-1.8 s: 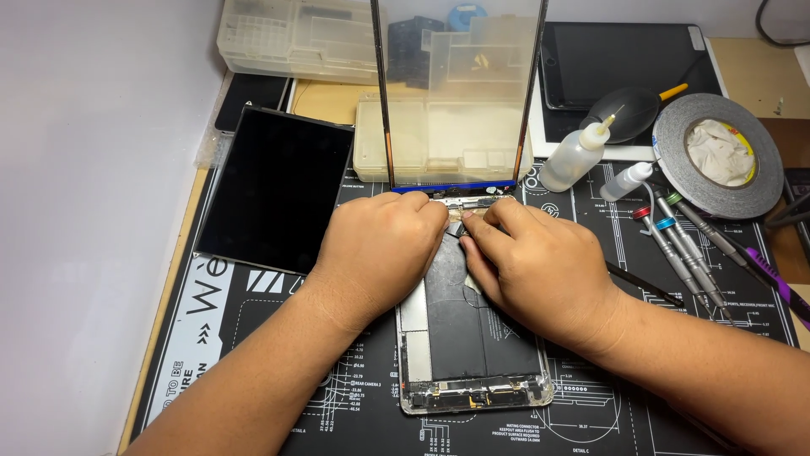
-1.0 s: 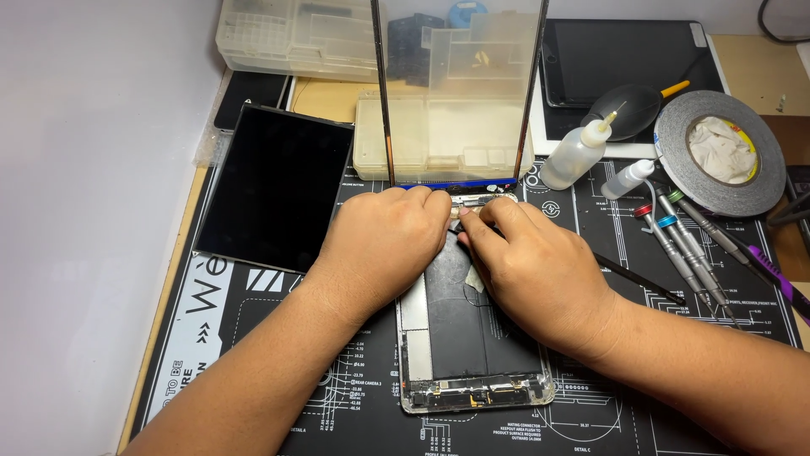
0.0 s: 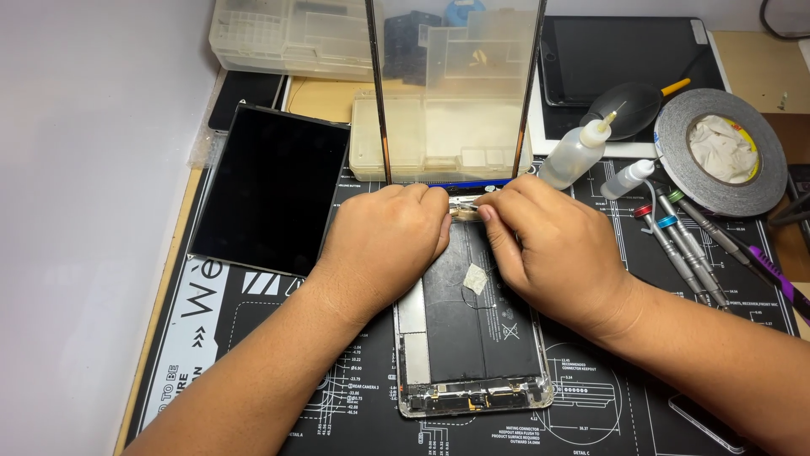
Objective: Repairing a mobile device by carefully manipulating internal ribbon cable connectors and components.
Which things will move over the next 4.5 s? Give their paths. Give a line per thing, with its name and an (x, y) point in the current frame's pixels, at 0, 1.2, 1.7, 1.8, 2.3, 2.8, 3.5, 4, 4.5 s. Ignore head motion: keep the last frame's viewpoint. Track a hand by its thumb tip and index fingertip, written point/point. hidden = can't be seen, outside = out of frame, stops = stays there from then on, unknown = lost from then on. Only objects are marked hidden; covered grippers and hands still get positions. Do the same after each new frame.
left hand: (448, 210)/(428, 217) (414, 221)/(403, 224) (407, 216)/(400, 226) (404, 216)/(400, 227) (398, 215)/(394, 224) (397, 210)/(393, 221) (428, 228)/(438, 227) (430, 240)/(440, 230) (445, 241)/(455, 221)
right hand: (489, 207)/(481, 211) (474, 233)/(473, 220) (473, 234)/(470, 221) (473, 235)/(470, 219) (474, 234)/(470, 218) (474, 235)/(470, 219) (491, 213)/(481, 195) (498, 197)/(475, 194) (518, 184)/(489, 180)

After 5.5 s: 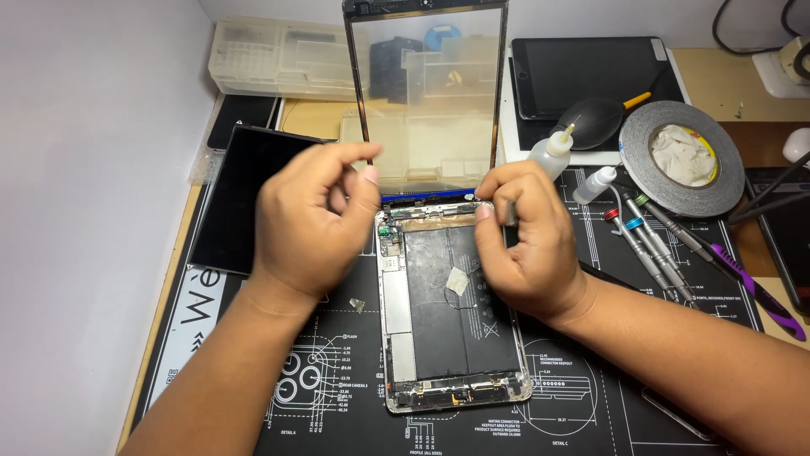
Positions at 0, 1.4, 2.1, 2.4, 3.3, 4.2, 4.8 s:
left hand: (367, 173)/(380, 153) (334, 220)/(200, 132) (332, 221)/(195, 136) (326, 218)/(198, 136) stops
right hand: (486, 202)/(504, 225) (587, 285)/(582, 283) (575, 286)/(560, 283) (446, 268)/(412, 237) (426, 265)/(400, 244) (428, 265)/(402, 229) (429, 265)/(410, 251)

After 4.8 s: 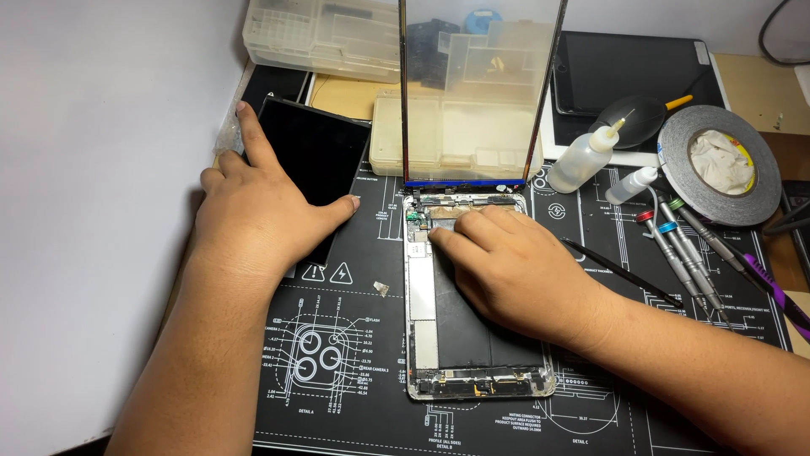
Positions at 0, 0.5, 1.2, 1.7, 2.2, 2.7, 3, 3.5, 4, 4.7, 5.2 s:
black LCD display panel: (299, 181) (299, 181) (298, 181) (300, 181) (299, 180) (299, 182) (298, 181) (298, 181) (298, 175) (295, 164) (289, 172)
left hand: (357, 199)/(234, 105) (355, 198)/(238, 106) (353, 198)/(239, 109) (354, 197)/(237, 108) (355, 198)/(238, 108) (353, 199)/(236, 107) (351, 198)/(235, 107) (351, 196)/(229, 102) (352, 189)/(226, 93) (354, 173)/(219, 85) (347, 175)/(215, 94)
right hand: (458, 254)/(440, 239) (456, 258)/(429, 231) (456, 258)/(429, 229) (460, 254)/(435, 221) (454, 256)/(432, 232) (456, 255)/(433, 232) (455, 256)/(433, 233) (456, 253)/(436, 234) (454, 257)/(433, 230) (454, 253)/(434, 232) (462, 259)/(437, 235)

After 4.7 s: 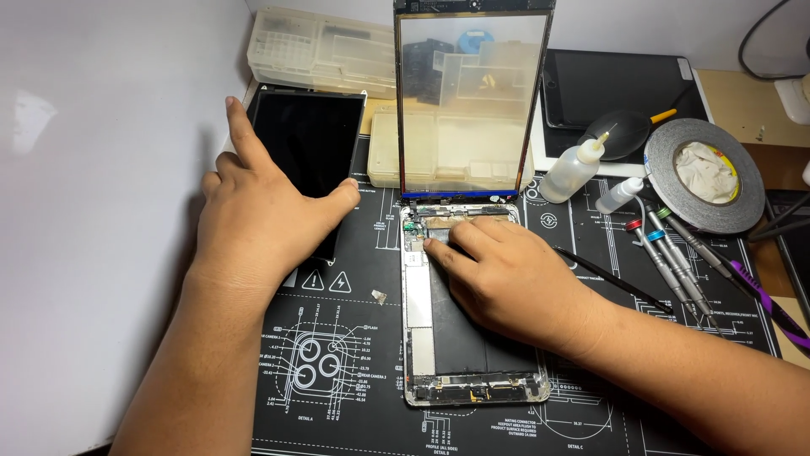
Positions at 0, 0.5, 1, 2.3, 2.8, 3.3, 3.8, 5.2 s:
black LCD display panel: (295, 176) (289, 184) (280, 199) stops
left hand: (352, 184)/(223, 102) (345, 186)/(220, 111) (350, 205)/(231, 131) (389, 237)/(383, 244) (404, 234)/(398, 235) (396, 241)/(393, 245) (401, 239)/(398, 241) (402, 239)/(397, 242)

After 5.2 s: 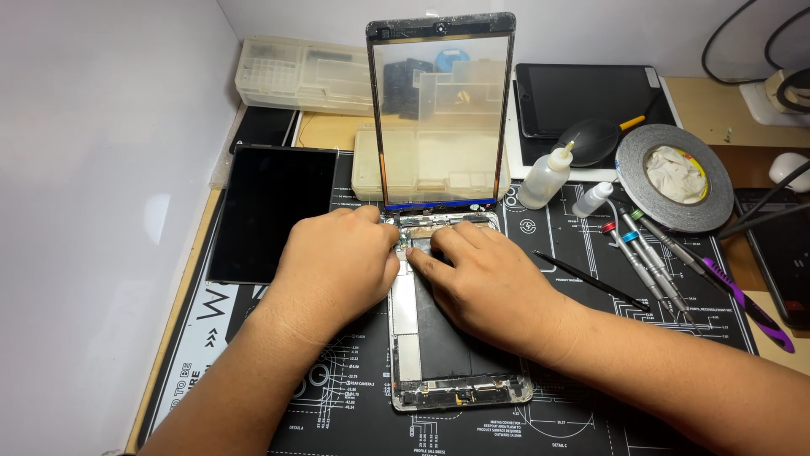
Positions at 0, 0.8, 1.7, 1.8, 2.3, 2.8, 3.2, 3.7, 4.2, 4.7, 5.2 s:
black LCD display panel: (272, 214) (272, 214) (272, 214) (272, 214) (275, 216) (264, 215) (259, 179) (340, 139) (376, 150) (416, 224) (415, 286)
left hand: (387, 249)/(384, 252) (380, 252)/(379, 258) (283, 185)/(268, 186) (280, 173)/(249, 176) (347, 218)/(217, 146) (329, 220)/(202, 142) (329, 190)/(156, 103) (400, 207)/(261, 98) (421, 228)/(297, 111) (423, 303)/(370, 142) (417, 363)/(409, 205)
right hand: (435, 269)/(414, 253) (431, 272)/(413, 250) (434, 271)/(413, 251) (434, 271)/(413, 250) (434, 273)/(411, 251) (433, 274)/(412, 252) (432, 274)/(413, 252) (427, 274)/(415, 252) (432, 268)/(425, 231) (466, 279)/(492, 303) (493, 293)/(459, 294)

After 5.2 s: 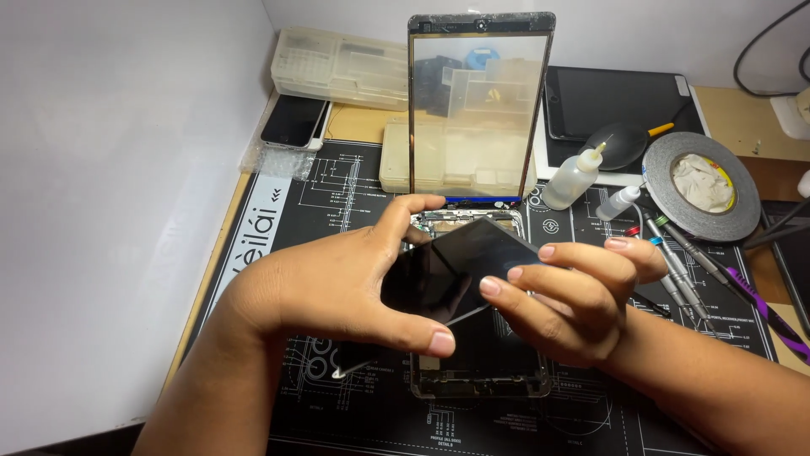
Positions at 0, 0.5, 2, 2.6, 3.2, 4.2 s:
black LCD display panel: (445, 276) (434, 234) (455, 205) (459, 163) (477, 157) (475, 164)
left hand: (448, 350)/(438, 199) (209, 187)/(411, 190) (410, 221)/(422, 211) (409, 213)/(406, 206) (414, 213)/(404, 202) (413, 210)/(406, 195)
right hand: (522, 288)/(489, 287) (529, 243)/(545, 240) (495, 324)/(493, 306) (456, 269)/(440, 230) (448, 265)/(428, 243) (447, 265)/(426, 243)

